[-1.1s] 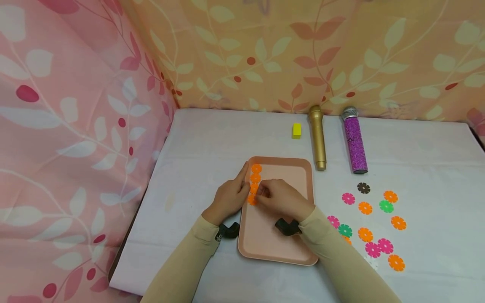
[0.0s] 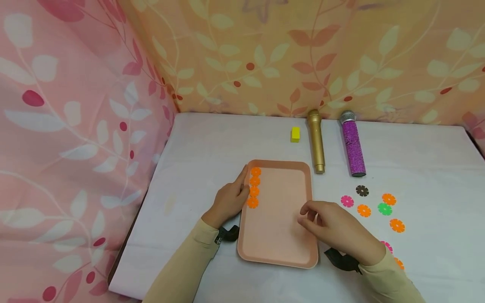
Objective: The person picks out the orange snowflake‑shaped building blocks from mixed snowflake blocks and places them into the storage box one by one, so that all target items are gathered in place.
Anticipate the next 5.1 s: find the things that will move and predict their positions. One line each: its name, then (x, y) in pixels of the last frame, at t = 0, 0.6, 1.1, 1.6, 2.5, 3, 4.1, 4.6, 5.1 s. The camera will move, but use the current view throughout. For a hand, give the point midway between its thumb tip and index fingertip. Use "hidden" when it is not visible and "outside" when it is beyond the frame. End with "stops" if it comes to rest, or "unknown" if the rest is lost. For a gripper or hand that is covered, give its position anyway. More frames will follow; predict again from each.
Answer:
orange snowflake block: (344, 244) (344, 244) (342, 244) (342, 244) (330, 233) (323, 219) (294, 204) (277, 206) (261, 207)
right hand: (299, 222) (337, 239) (344, 247) (343, 248) (332, 235) (327, 219) (297, 206) (280, 208) (265, 209)

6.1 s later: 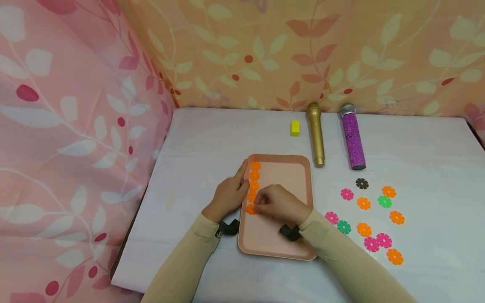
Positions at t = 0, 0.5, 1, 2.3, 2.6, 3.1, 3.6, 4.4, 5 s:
right hand: (255, 210) (255, 210) (256, 210) (257, 203) (259, 200) (275, 199) (306, 195) (353, 202) (366, 205)

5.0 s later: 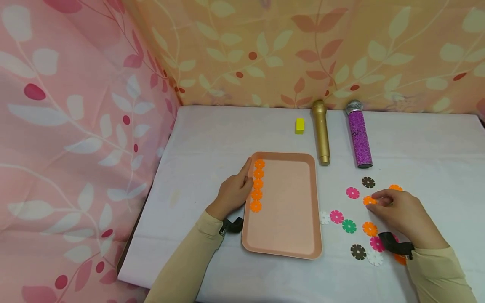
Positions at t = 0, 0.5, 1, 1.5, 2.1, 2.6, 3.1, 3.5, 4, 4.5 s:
orange snowflake block: (370, 201) (369, 201) (362, 202) (349, 197) (325, 190) (305, 188) (283, 193) (269, 199) (257, 211) (255, 218)
right hand: (372, 204) (373, 204) (369, 203) (355, 198) (331, 191) (311, 189) (288, 196) (275, 202) (263, 211) (260, 219)

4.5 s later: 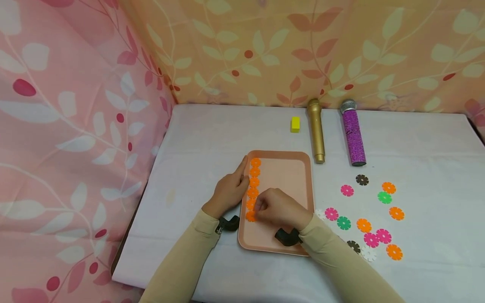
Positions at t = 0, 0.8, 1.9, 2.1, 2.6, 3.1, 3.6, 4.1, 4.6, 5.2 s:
right hand: (256, 217) (257, 217) (257, 214) (257, 214) (267, 214) (287, 213) (310, 212) (333, 215) (352, 221) (359, 225)

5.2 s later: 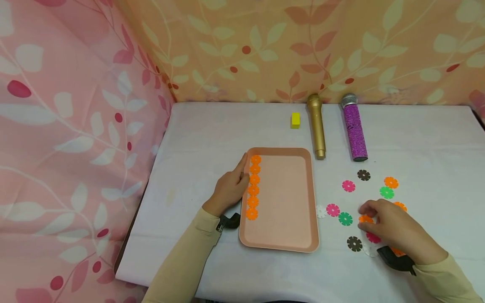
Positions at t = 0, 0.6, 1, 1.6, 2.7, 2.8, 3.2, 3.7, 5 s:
orange snowflake block: (365, 221) (366, 222) (355, 216) (333, 203) (289, 195) (287, 195) (276, 200) (262, 212) (251, 229)
right hand: (361, 222) (363, 221) (355, 215) (336, 204) (295, 194) (291, 193) (281, 202) (269, 214) (261, 228)

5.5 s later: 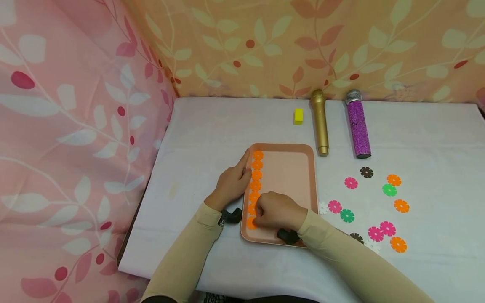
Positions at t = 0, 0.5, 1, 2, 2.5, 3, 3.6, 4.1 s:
orange snowflake block: (394, 180) (394, 180) (394, 180) (394, 180) (394, 180) (394, 180) (393, 178) (382, 175)
right hand: (262, 224) (261, 221) (267, 212) (334, 178) (384, 170) (402, 180) (401, 180) (388, 172)

